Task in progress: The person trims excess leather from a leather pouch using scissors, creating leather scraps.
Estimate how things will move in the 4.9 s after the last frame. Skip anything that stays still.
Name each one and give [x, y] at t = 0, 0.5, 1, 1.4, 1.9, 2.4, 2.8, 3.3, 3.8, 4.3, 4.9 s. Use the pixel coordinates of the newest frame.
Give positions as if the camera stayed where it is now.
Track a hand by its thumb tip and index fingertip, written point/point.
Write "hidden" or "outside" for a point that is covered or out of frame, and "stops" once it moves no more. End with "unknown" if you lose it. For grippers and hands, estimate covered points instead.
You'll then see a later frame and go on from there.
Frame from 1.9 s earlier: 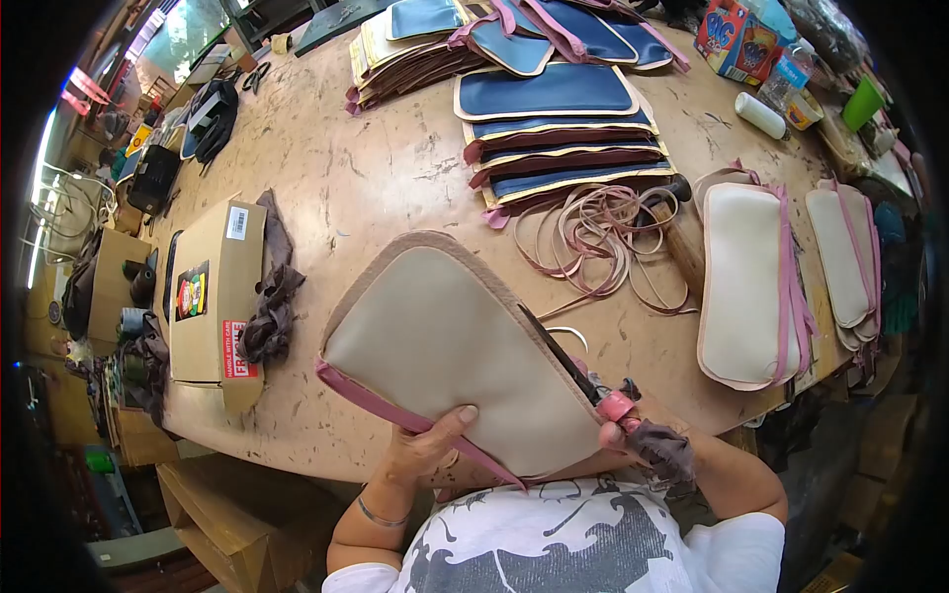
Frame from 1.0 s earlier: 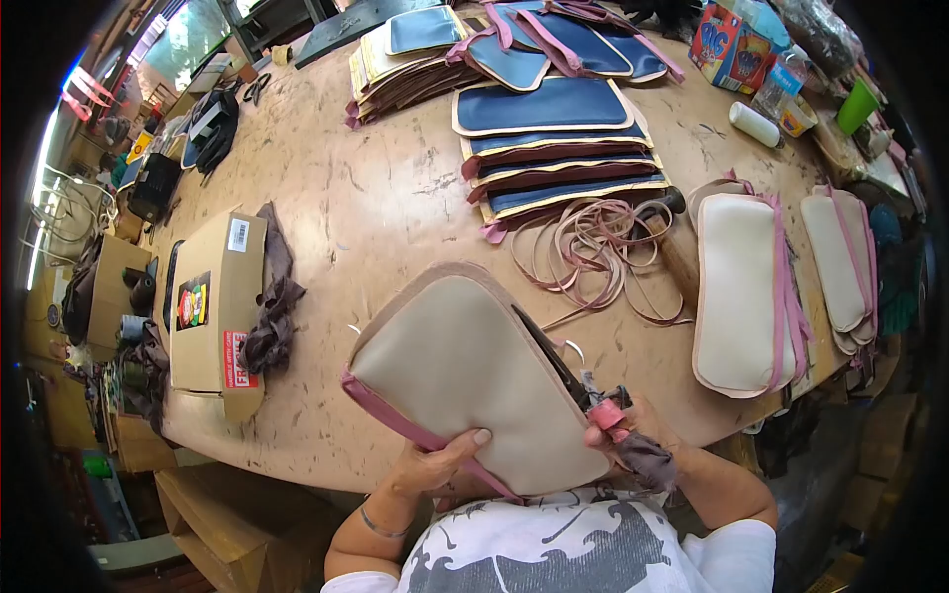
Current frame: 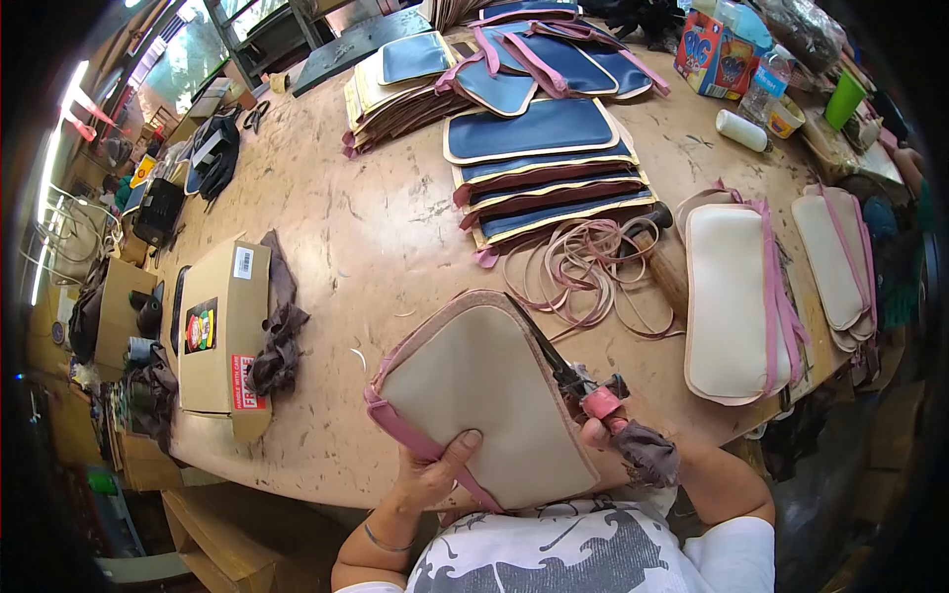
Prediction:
beige leather pouch with pink zipper: [480, 400] [482, 402] [482, 407] [472, 412] [468, 414] [478, 418] [486, 423] [498, 424] [486, 400] [380, 346] [480, 400]
large scissors with cloth-wrapped handles: [581, 388] [586, 380] [591, 381] [599, 383] [621, 388] [630, 385] [624, 386] [615, 381] [601, 385] [651, 344] [577, 481]
left hand: [472, 438]/[461, 401] [471, 438]/[460, 396] [466, 439]/[459, 398] [459, 444]/[452, 396] [449, 440]/[451, 402] [451, 438]/[457, 406] [454, 445]/[465, 416] [460, 448]/[473, 412] [389, 436]/[391, 346] [288, 437]/[262, 407] [440, 474]/[439, 430]
right hand: [563, 441]/[585, 432] [568, 420]/[580, 406] [577, 422]/[579, 398] [591, 429]/[600, 402] [614, 439]/[632, 410] [625, 434]/[642, 408] [623, 434]/[644, 396] [612, 431]/[628, 387] [565, 446]/[563, 409] [605, 396]/[622, 393] [594, 531]/[581, 504]

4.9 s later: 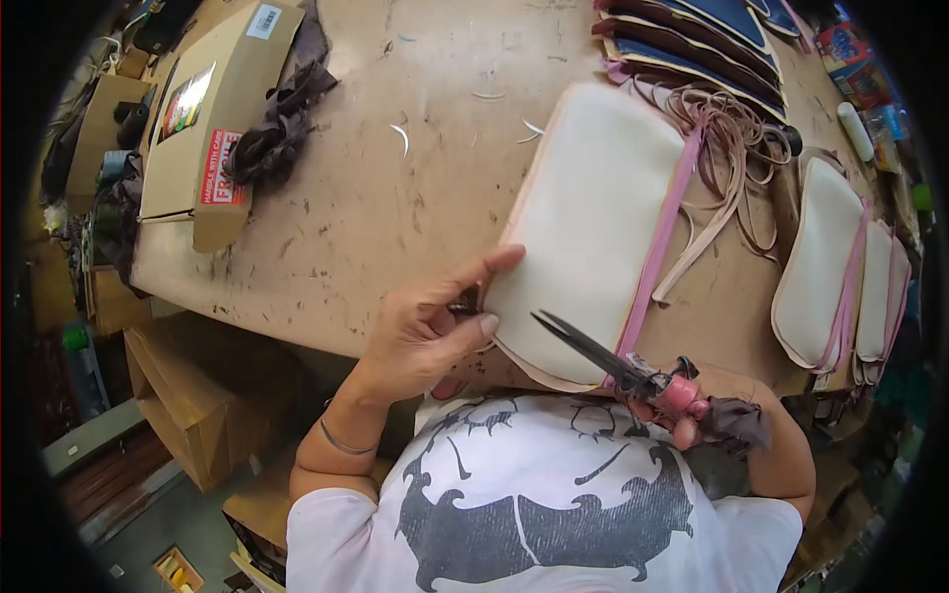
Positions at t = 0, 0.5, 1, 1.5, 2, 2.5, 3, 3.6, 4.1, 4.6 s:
beige leather pouch with pink zipper: [590, 234] [599, 217] [613, 220] [624, 224] [647, 233] [681, 245] [701, 248] [720, 246] [703, 204] [661, 174]
large scissors with cloth-wrapped handles: [645, 382] [646, 394] [649, 387] [654, 392] [659, 401] [681, 413] [689, 413] [810, 365] [868, 280] [676, 306]
left hand: [494, 330]/[513, 262] [518, 338]/[534, 255] [536, 338]/[549, 253] [546, 342]/[561, 255] [580, 356]/[601, 274] [623, 362]/[651, 287] [651, 366]/[679, 289] [703, 344]/[705, 312] [543, 241]/[525, 177] [556, 225]/[544, 173]
right hand: [651, 453]/[637, 413] [676, 433]/[651, 432] [683, 418]/[647, 426] [661, 452]/[665, 416] [665, 434]/[667, 437] [726, 439]/[680, 449] [717, 440]/[678, 455] [738, 376]/[769, 345] [798, 307]/[823, 274] [709, 357]/[701, 359]

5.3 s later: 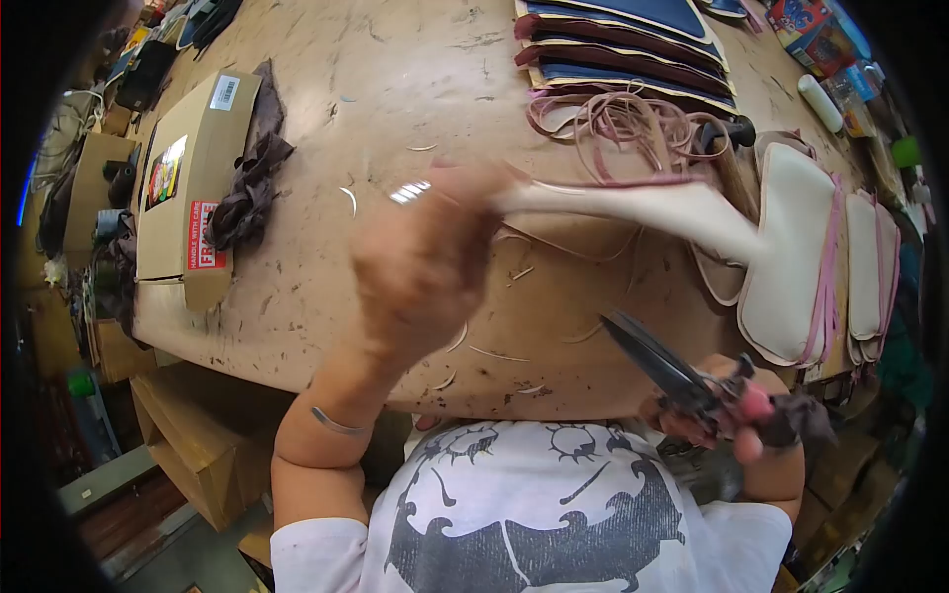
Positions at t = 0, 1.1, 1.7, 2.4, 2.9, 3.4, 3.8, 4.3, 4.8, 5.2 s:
beige leather pouch with pink zipper: [608, 205] [469, 204] [468, 203] [472, 205] [474, 205] [496, 211] [507, 213] [520, 215] [540, 216] [543, 217]
large scissors with cloth-wrapped handles: [700, 397] [586, 382] [563, 354] [575, 355] [575, 352] [590, 370] [611, 377] [609, 379] [614, 400] [622, 402]
left hand: [482, 211]/[482, 186] [449, 334]/[438, 267] [449, 335]/[442, 267] [445, 335]/[442, 268] [443, 335]/[444, 268] [475, 344]/[472, 263] [490, 345]/[485, 259] [504, 349]/[496, 262] [527, 350]/[519, 268] [531, 347]/[517, 256]
right hand: [737, 431]/[692, 422] [597, 439]/[615, 416] [584, 379]/[644, 390] [611, 393]/[648, 391] [589, 373]/[655, 382] [603, 406]/[654, 391] [627, 425]/[650, 399] [621, 416]/[663, 405] [622, 424]/[654, 450] [636, 429]/[634, 441]

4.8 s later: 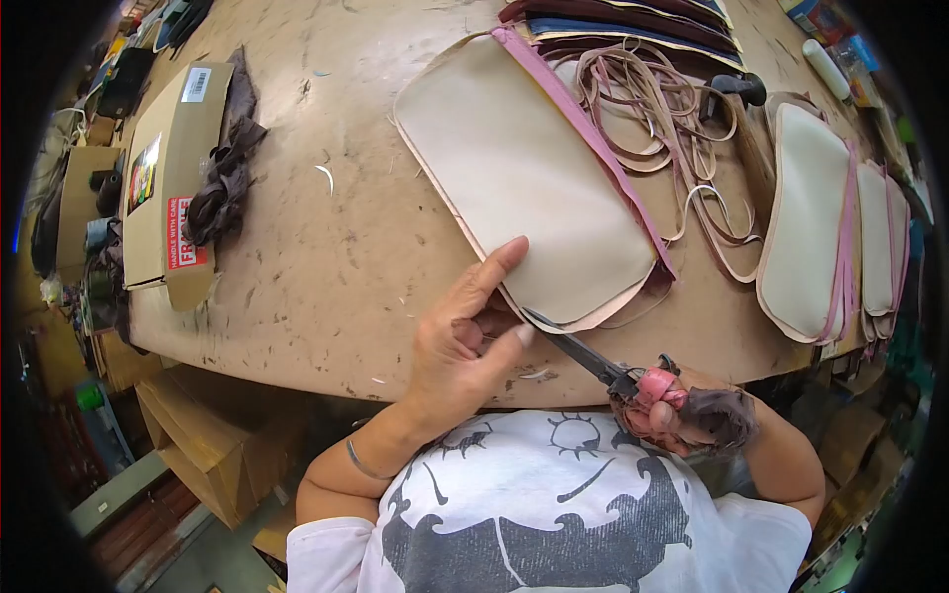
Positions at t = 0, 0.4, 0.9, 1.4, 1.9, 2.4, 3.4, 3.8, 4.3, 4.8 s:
beige leather pouch with pink zipper: [534, 178] [537, 179] [540, 179] [545, 183] [541, 184] [536, 184] [547, 198] [547, 200] [553, 204] [556, 206]
left hand: [526, 333]/[513, 239] [531, 328]/[510, 225] [549, 332]/[520, 227] [549, 318]/[521, 219] [547, 314]/[507, 203] [550, 319]/[486, 201] [540, 322]/[486, 198] [549, 324]/[482, 199] [555, 332]/[494, 207] [539, 313]/[490, 200]
right hand: [636, 412]/[670, 437] [652, 419]/[648, 428] [628, 438]/[645, 443] [620, 430]/[635, 436] [670, 427]/[656, 437] [673, 420]/[655, 436] [654, 415]/[631, 419] [668, 413]/[634, 422] [664, 402]/[647, 425] [651, 392]/[635, 429]

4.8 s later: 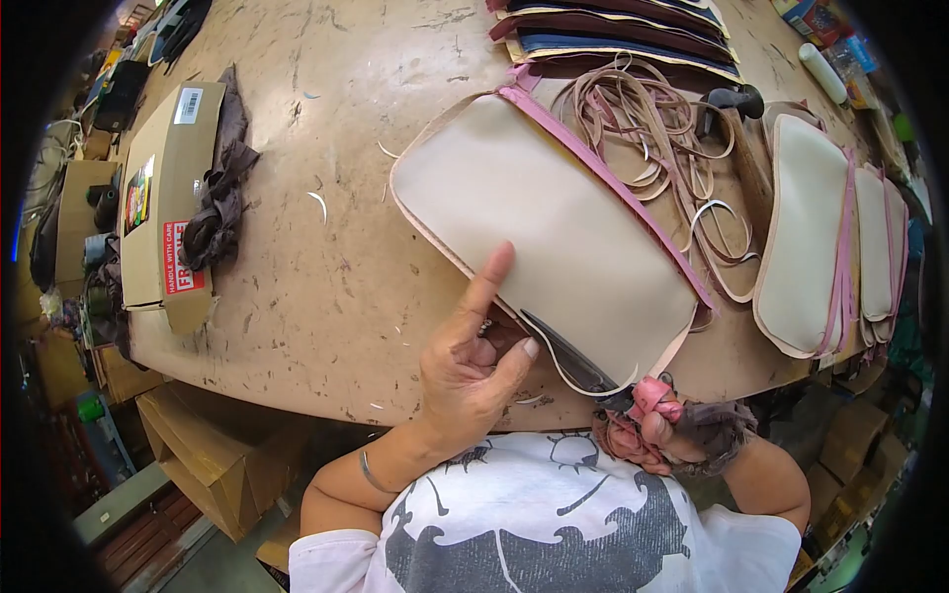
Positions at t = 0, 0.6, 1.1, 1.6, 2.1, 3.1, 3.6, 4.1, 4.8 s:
beige leather pouch with pink zipper: [549, 237] [553, 240] [550, 241] [555, 241] [563, 244] [574, 253] [583, 266] [589, 275] [589, 291]
large scissors with cloth-wrapped handles: [617, 397] [612, 399] [616, 403] [609, 394] [601, 392] [590, 388] [580, 386] [572, 391] [564, 394]
left hand: [533, 345]/[482, 232] [536, 352]/[480, 234] [526, 335]/[475, 230] [536, 347]/[472, 234] [524, 341]/[456, 223] [515, 335]/[452, 223] [517, 352]/[451, 238] [504, 348]/[453, 235] [474, 341]/[485, 243]
right hand: [644, 420]/[630, 451] [635, 420]/[609, 431] [644, 442]/[644, 457] [620, 429]/[611, 446] [616, 429]/[605, 436] [627, 421]/[614, 438] [615, 428]/[606, 442] [615, 436]/[600, 440] [564, 437]/[584, 448]

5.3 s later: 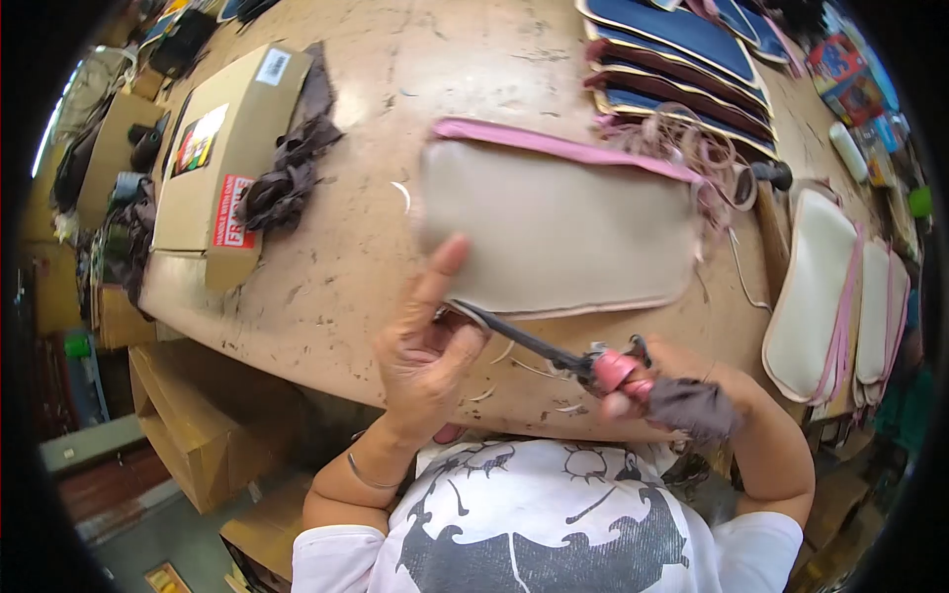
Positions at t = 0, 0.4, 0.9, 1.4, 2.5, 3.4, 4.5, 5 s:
beige leather pouch with pink zipper: [560, 222] [553, 234] [560, 241] hidden [570, 274] [588, 297] [592, 306] [612, 275]
large scissors with cloth-wrapped handles: [583, 366] [586, 372] [594, 378] [586, 379] [583, 409] [576, 444] [642, 458] [659, 374]
left hand: [482, 322]/[455, 242] [462, 325]/[455, 244] [467, 332]/[464, 249] unknown
right hand: [592, 416]/[612, 403] [607, 395]/[613, 402] [612, 408]/[616, 408] [597, 416]/[612, 408] [588, 438]/[612, 441] [588, 470]/[591, 491] [625, 499]/[641, 486] [684, 402]/[693, 362]

